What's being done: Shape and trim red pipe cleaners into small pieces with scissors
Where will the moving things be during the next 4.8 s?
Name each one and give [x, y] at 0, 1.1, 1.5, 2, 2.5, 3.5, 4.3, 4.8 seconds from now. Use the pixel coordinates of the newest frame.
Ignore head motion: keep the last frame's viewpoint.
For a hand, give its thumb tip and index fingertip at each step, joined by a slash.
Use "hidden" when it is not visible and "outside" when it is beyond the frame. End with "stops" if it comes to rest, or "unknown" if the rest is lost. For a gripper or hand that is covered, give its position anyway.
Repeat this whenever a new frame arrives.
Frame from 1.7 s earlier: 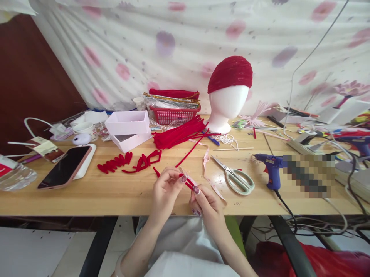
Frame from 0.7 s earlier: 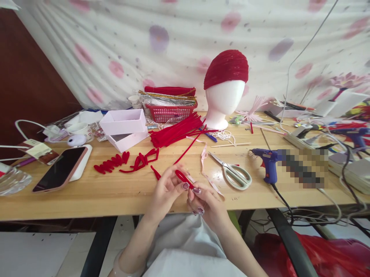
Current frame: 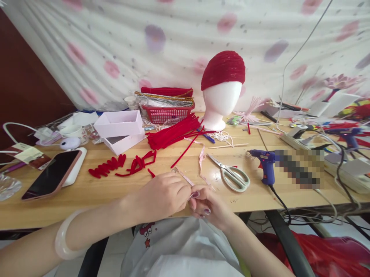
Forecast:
small red pipe cleaner loop: [191, 195] [200, 190] [194, 180] [199, 177] hidden hidden [195, 167] [189, 171]
left hand: [187, 194]/[184, 200] [192, 190]/[195, 193] [195, 179]/[191, 189] [193, 177]/[197, 180] [195, 183]/[196, 186] [195, 174]/[195, 180] [194, 163]/[191, 169] [184, 161]/[181, 170]
right hand: [194, 196]/[196, 206] [203, 190]/[204, 200] [197, 185]/[200, 196] [201, 181]/[206, 188] [207, 181]/[212, 187] [204, 177]/[208, 181] [205, 174]/[203, 184] [195, 179]/[190, 188]

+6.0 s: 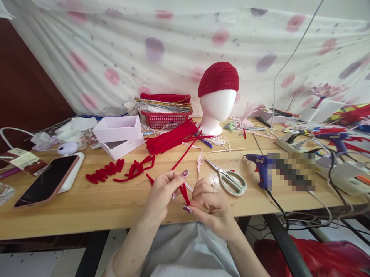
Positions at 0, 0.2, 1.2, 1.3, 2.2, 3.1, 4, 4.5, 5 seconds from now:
small red pipe cleaner loop: [184, 193] [189, 192] [188, 186] [188, 183] [181, 199] [180, 205] [181, 199] [183, 198] [182, 204]
left hand: [190, 172]/[177, 188] [188, 171]/[182, 191] [178, 172]/[177, 181] [181, 177]/[182, 186] [182, 183]/[170, 198] [186, 186]/[171, 200] [180, 183]/[177, 196] [175, 183]/[182, 190] [175, 185]/[175, 193]
right hand: [187, 206]/[191, 214] [191, 200]/[198, 211] [191, 196]/[198, 207] [192, 195]/[198, 206] [187, 207]/[192, 223] [185, 212]/[183, 225] [191, 205]/[185, 213] [188, 209]/[188, 214] [186, 215]/[187, 221]

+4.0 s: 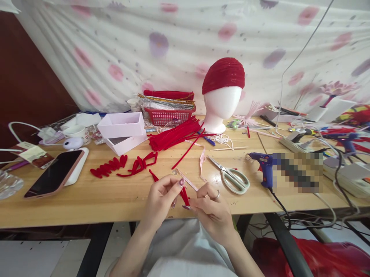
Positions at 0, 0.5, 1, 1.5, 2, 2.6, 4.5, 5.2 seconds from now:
small red pipe cleaner loop: [184, 195] [186, 194] [185, 200] [190, 189] [188, 191] [188, 193] hidden hidden
left hand: [183, 179]/[180, 193] [178, 179]/[185, 186] [179, 182]/[178, 190] [195, 191]/[187, 195] [194, 187]/[190, 194] [191, 188]/[188, 194] unknown
right hand: [194, 202]/[188, 209] [191, 205]/[191, 209] [189, 211]/[190, 217] [198, 200]/[195, 208] [198, 200]/[193, 207] [195, 201]/[194, 210] [196, 154]/[188, 148] [191, 151]/[190, 146]

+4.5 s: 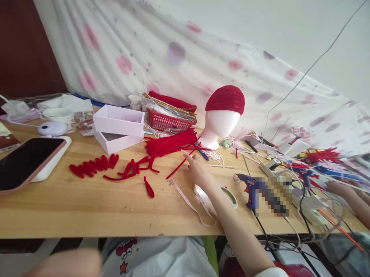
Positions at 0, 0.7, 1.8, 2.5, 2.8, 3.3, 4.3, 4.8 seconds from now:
long red pipe cleaner: [184, 161] [186, 162] [196, 158] [215, 172] [195, 184] [201, 158] [227, 178] [232, 182]
right hand: [192, 166]/[184, 158] [186, 162]/[186, 156] [196, 160]/[194, 156] [219, 171]/[208, 173] [210, 188]/[209, 189] [213, 179]/[205, 175] [197, 177]/[190, 193] [190, 185]/[188, 198]

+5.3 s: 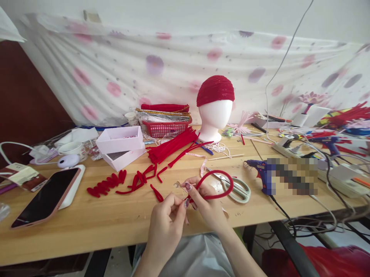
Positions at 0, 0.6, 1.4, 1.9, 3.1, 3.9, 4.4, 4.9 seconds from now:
long red pipe cleaner: [230, 177] [232, 183] [205, 172] [206, 159] [222, 167] [217, 161] [212, 162] [212, 165]
left hand: [185, 202]/[183, 214] [186, 198]/[185, 205] [200, 223]/[192, 231] [195, 213]/[190, 218] [175, 199]/[178, 206] [195, 212]/[195, 219] [193, 211]/[190, 220] [191, 208]/[190, 220]
right hand: [187, 185]/[184, 188] [186, 189]/[186, 195] [181, 206]/[188, 213] [185, 191]/[189, 202] [189, 191]/[191, 200] [195, 186]/[195, 199] [189, 194]/[189, 202] [186, 193]/[184, 200]

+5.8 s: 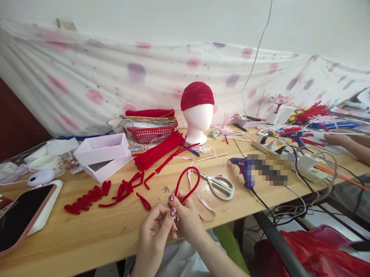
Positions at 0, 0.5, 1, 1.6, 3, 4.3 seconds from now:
long red pipe cleaner: [196, 168] [207, 171] [205, 172] [205, 172] [215, 175] [188, 182]
left hand: [175, 209]/[173, 225] [170, 211]/[165, 230] [171, 215]/[166, 235] [175, 213]/[169, 231] [169, 218]/[171, 231] [169, 196]/[173, 206]
right hand: [169, 195]/[169, 203] [212, 173]/[209, 175] [207, 175]/[207, 171] [206, 173]/[203, 169] [218, 172]/[218, 173] [188, 178]/[185, 181]

